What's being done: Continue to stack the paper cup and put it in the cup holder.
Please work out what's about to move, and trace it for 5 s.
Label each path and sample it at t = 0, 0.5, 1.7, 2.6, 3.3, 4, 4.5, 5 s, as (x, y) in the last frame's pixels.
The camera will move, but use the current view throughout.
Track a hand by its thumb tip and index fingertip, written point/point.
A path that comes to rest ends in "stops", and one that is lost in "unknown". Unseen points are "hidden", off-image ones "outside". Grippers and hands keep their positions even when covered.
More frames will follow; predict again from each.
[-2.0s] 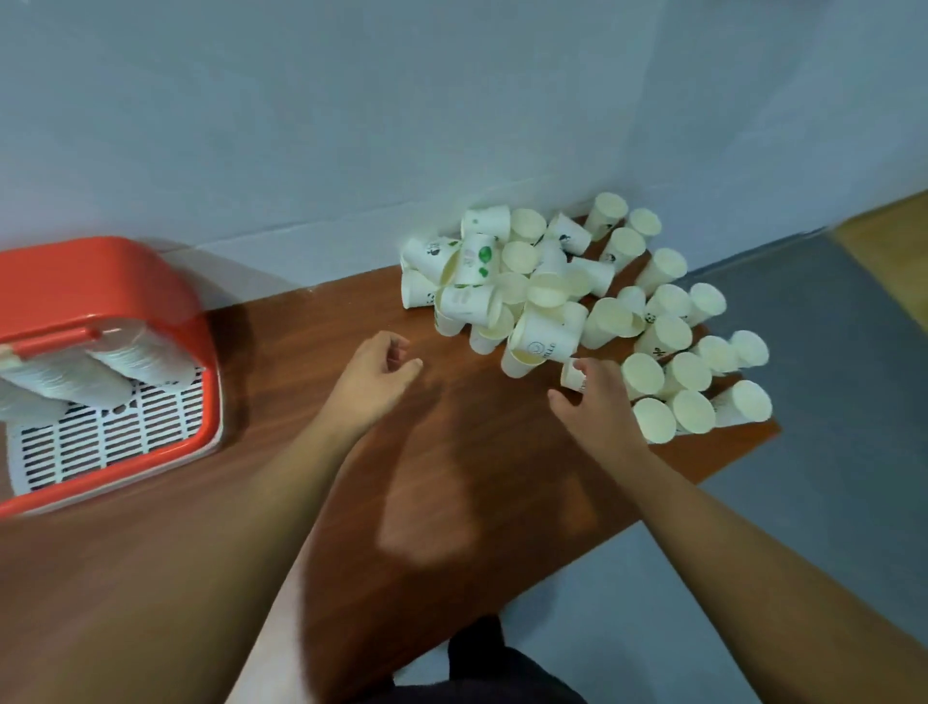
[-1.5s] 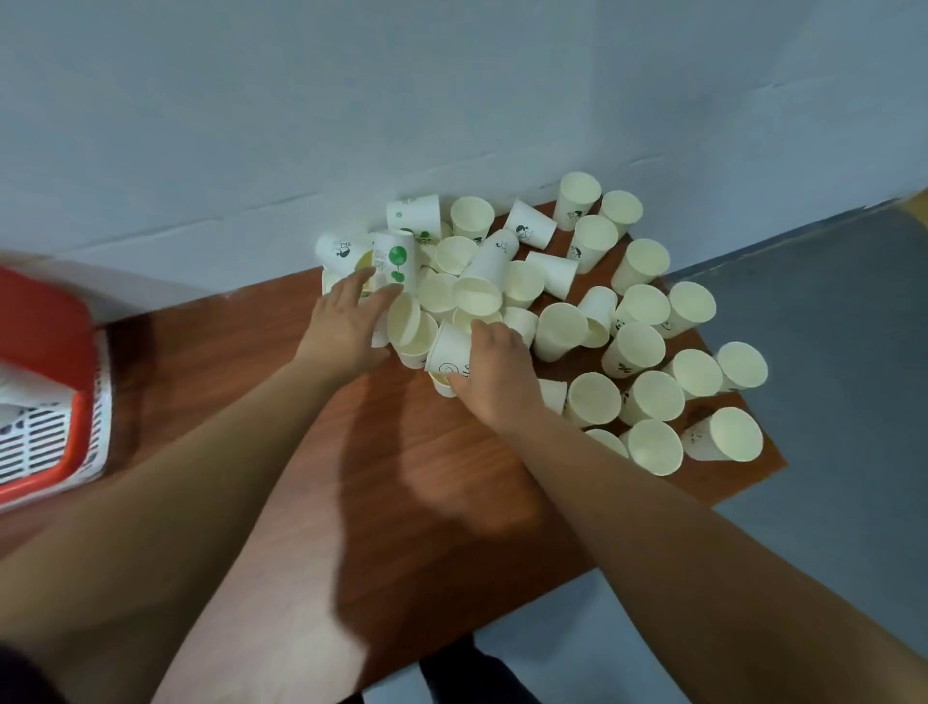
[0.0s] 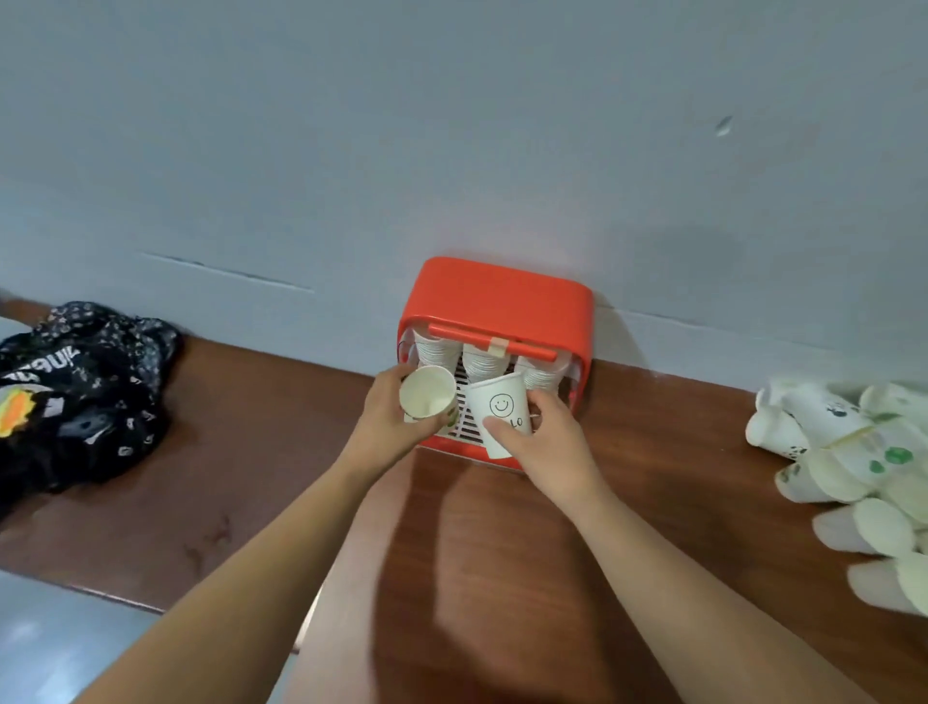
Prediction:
white paper cup with smiley face: (499, 412) (488, 418) (421, 405) (431, 406) (431, 406) (431, 406) hidden hidden
white paper cup with dark logo: (822, 411) (822, 411) (822, 411) (822, 411) (831, 427) (714, 424) (480, 427) (415, 390)
white paper cup: (892, 584) (892, 584) (892, 584) (892, 584) (847, 520) (844, 502) (635, 436) (511, 422)
left hand: (453, 418)/(425, 375) (447, 437)/(421, 374) (411, 424)/(413, 384) (732, 470)/(720, 448) (823, 452)/(851, 409) (737, 445)/(714, 395) (507, 448)/(471, 399) (431, 412)/(405, 376)
right hand: (486, 421)/(506, 402) (477, 421)/(491, 408) (429, 421)/(443, 386) (879, 525)/(917, 502) (856, 544)/(891, 516) (864, 521)/(872, 467) (650, 455)/(642, 398) (517, 432)/(516, 385)

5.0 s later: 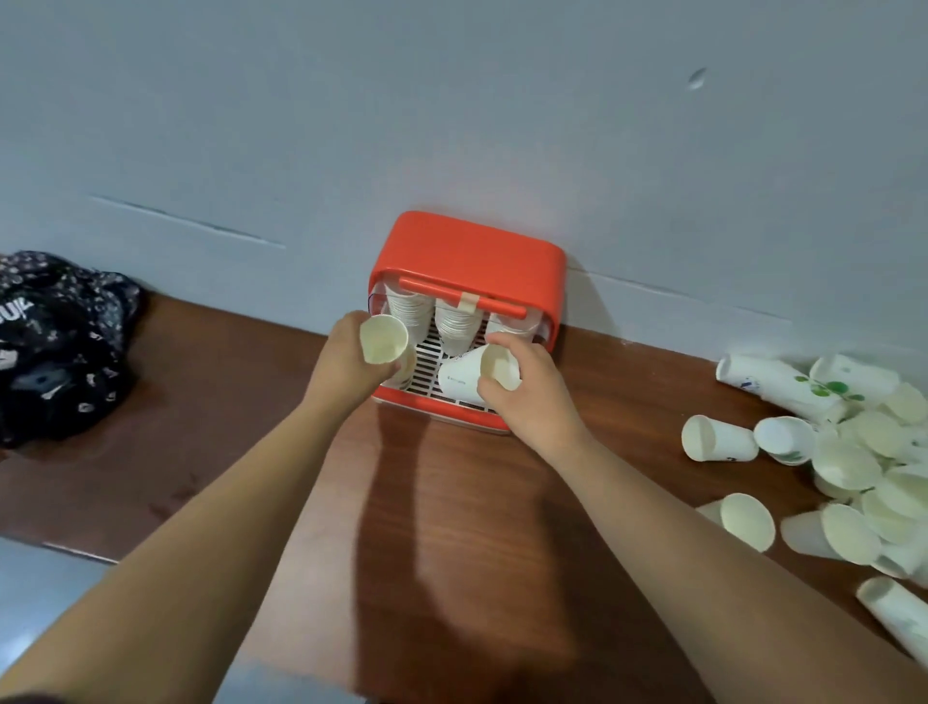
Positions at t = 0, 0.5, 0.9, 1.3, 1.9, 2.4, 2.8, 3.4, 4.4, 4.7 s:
white paper cup: (478, 375) (409, 341) (398, 358) (394, 360) (394, 360) (394, 360) (394, 360) (394, 360) hidden hidden
white paper cup with green leaves: (740, 521) (740, 521) (740, 521) (740, 521) (733, 520) (705, 518) (720, 484) (639, 451) (398, 352) (405, 360)
white paper cup: (832, 533) (832, 533) (832, 533) (832, 533) (832, 533) (832, 533) (826, 533) (755, 500) (497, 382) (461, 357)
left hand: (401, 365)/(375, 328) (379, 380)/(378, 330) (376, 360)/(387, 337) (372, 356)/(377, 334) (595, 487)/(595, 455) (747, 560)/(747, 488) (799, 522)/(772, 459) (684, 486)/(683, 420) (408, 365)/(388, 322) (408, 384)/(397, 328)
right hand: (484, 382)/(484, 337) (408, 358)/(426, 305) (383, 383)/(404, 337) (392, 382)/(422, 341) (737, 529)/(773, 499) (777, 554)/(770, 531) (863, 545)/(923, 554) (768, 510)/(825, 493) (469, 397)/(514, 355) (439, 365)/(476, 332)

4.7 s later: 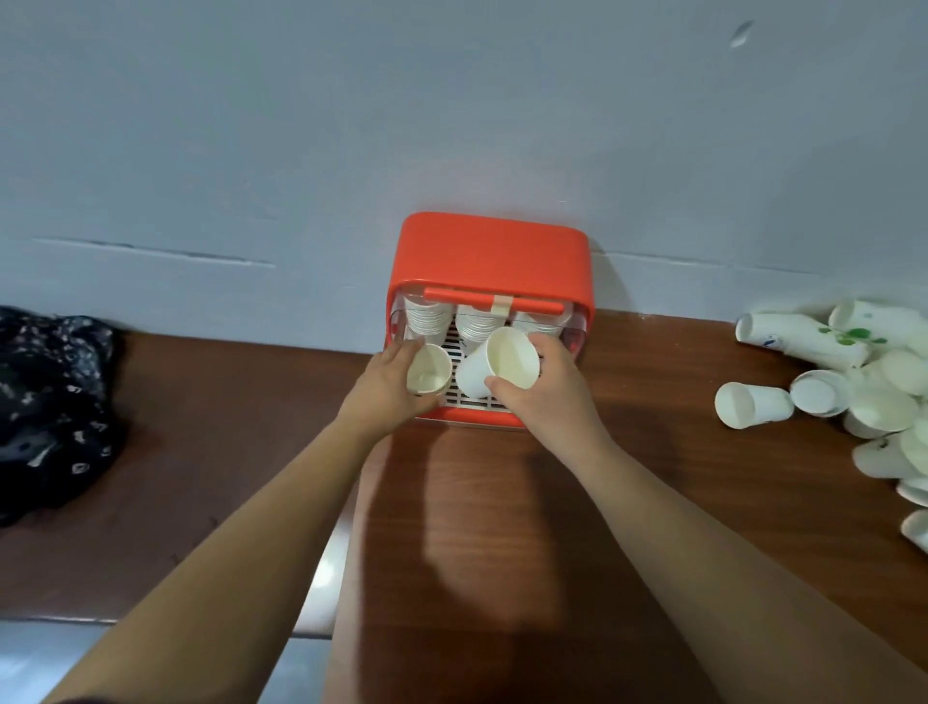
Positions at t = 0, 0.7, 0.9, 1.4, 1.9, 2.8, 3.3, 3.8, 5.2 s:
white paper cup: (499, 363) (425, 369) (424, 370) (425, 373) (425, 373) (425, 373) hidden hidden hidden
white paper cup with small print: (753, 405) (753, 405) (753, 405) (753, 405) (756, 406) (626, 397) (412, 361) (427, 370) hidden
white paper cup with green clover print: (819, 392) (819, 392) (819, 392) (819, 392) (817, 393) (721, 377) (575, 407) (523, 399) (416, 369)
left hand: (447, 399)/(422, 340) (412, 388)/(408, 351) (407, 384)/(404, 350) (505, 430)/(501, 424) (781, 419)/(749, 367) (666, 422)/(626, 376) (438, 384)/(394, 327) (444, 384)/(409, 343) (420, 380)/(407, 334)
right hand: (487, 379)/(517, 337) (419, 396)/(429, 341) (421, 400)/(440, 347) (652, 438)/(658, 403) (835, 427)/(848, 386) (731, 401)/(738, 357) (582, 424)/(589, 387) (539, 403)/(550, 373) (428, 398)/(433, 361)

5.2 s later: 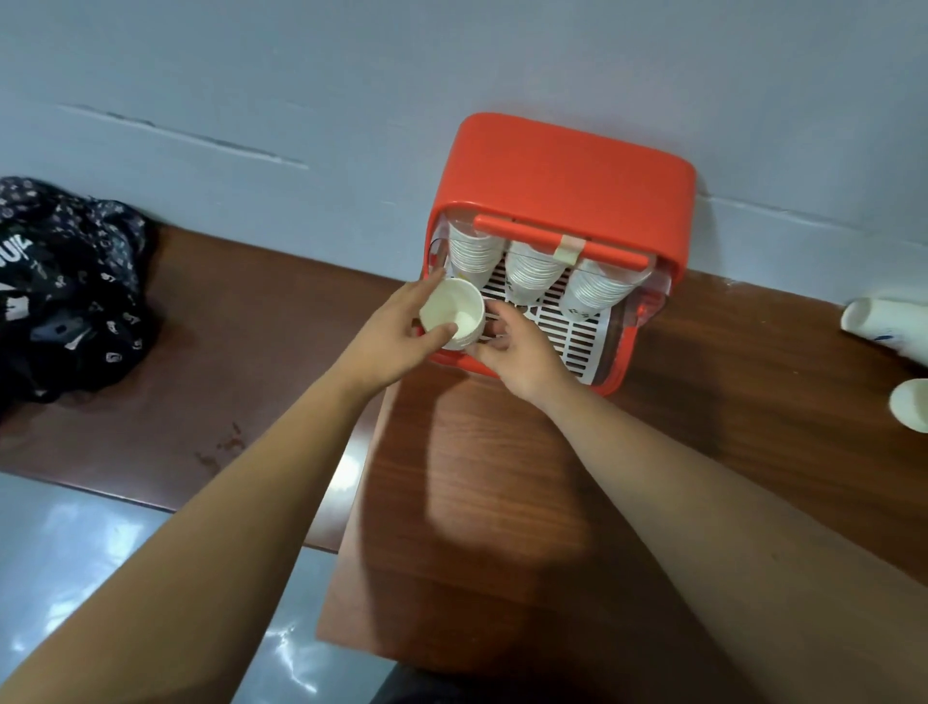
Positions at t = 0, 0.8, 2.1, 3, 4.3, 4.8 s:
white paper cup with green logo: hidden hidden outside outside (759, 469) (444, 305)
white paper cup with panda print: hidden hidden hidden outside outside (676, 354)
left hand: (455, 327)/(447, 269) (440, 367)/(432, 347) outside outside (788, 482)/(731, 427) (484, 325)/(385, 260)
right hand: (461, 347)/(473, 305) (541, 372)/(561, 328) outside outside outside (687, 391)/(722, 297)

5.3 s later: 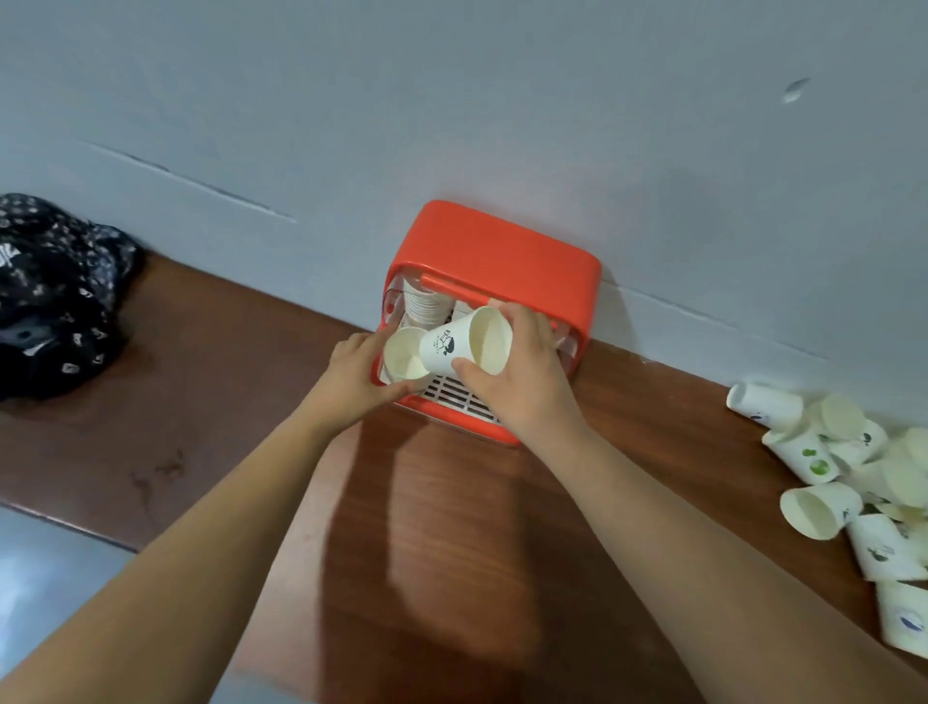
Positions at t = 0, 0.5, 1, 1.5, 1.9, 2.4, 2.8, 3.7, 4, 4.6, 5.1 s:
white paper cup with panda print: (467, 343) (408, 351) (403, 350) (403, 350) hidden hidden hidden hidden hidden hidden hidden
white paper cup with hello smiley: (909, 692) (909, 692) (909, 692) (909, 692) (909, 692) outside (878, 685) (497, 342) (390, 320) (399, 358) hidden
white paper cup with black lettering: outside outside outside outside outside outside outside (643, 421) (540, 375) (433, 318) (401, 347)
left hand: (418, 384)/(400, 324) (379, 361)/(384, 340) (375, 370)/(373, 352) (531, 498)/(529, 482) (825, 608)/(809, 576) outside outside/(903, 659) (529, 376)/(492, 305) (418, 357)/(374, 293) (414, 376)/(401, 310) (381, 354)/(386, 331)
right hand: (457, 366)/(498, 309) (407, 375)/(420, 322) (404, 383)/(434, 347) (701, 539)/(712, 517) outside outside outside (645, 445)/(670, 392) (537, 392)/(561, 347) (424, 337)/(460, 285) (399, 371)/(411, 323)

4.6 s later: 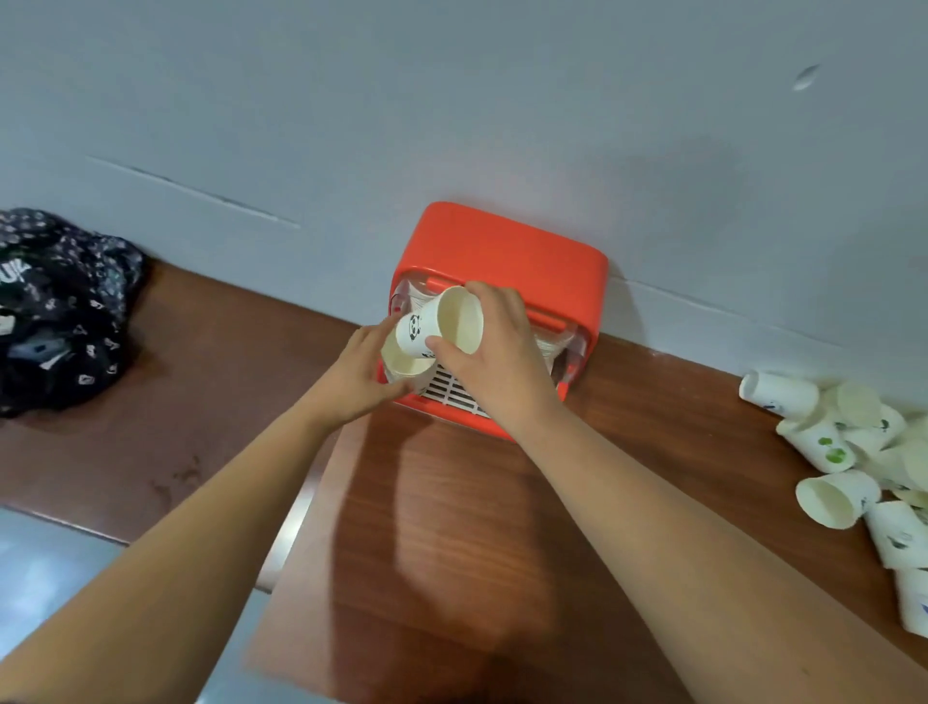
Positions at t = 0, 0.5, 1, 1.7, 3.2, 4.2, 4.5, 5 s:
white paper cup with black lettering: (441, 324) (410, 351) (412, 354) (412, 354) (412, 354) hidden hidden hidden
white paper cup: outside outside outside outside outside (405, 332) (419, 350) (408, 346)
white paper cup: outside outside outside outside outside (540, 424) (509, 408) (488, 382)
left hand: (424, 381)/(408, 315) (390, 360)/(394, 337) (379, 392)/(372, 373) (902, 620)/(866, 584) outside (430, 359)/(386, 300) (430, 378)/(409, 316) (422, 405)/(426, 387)
right hand: (432, 344)/(466, 289) (409, 376)/(419, 327) (463, 403)/(487, 359) outside outside (526, 447)/(559, 389) (498, 426)/(531, 374) (475, 406)/(503, 356)

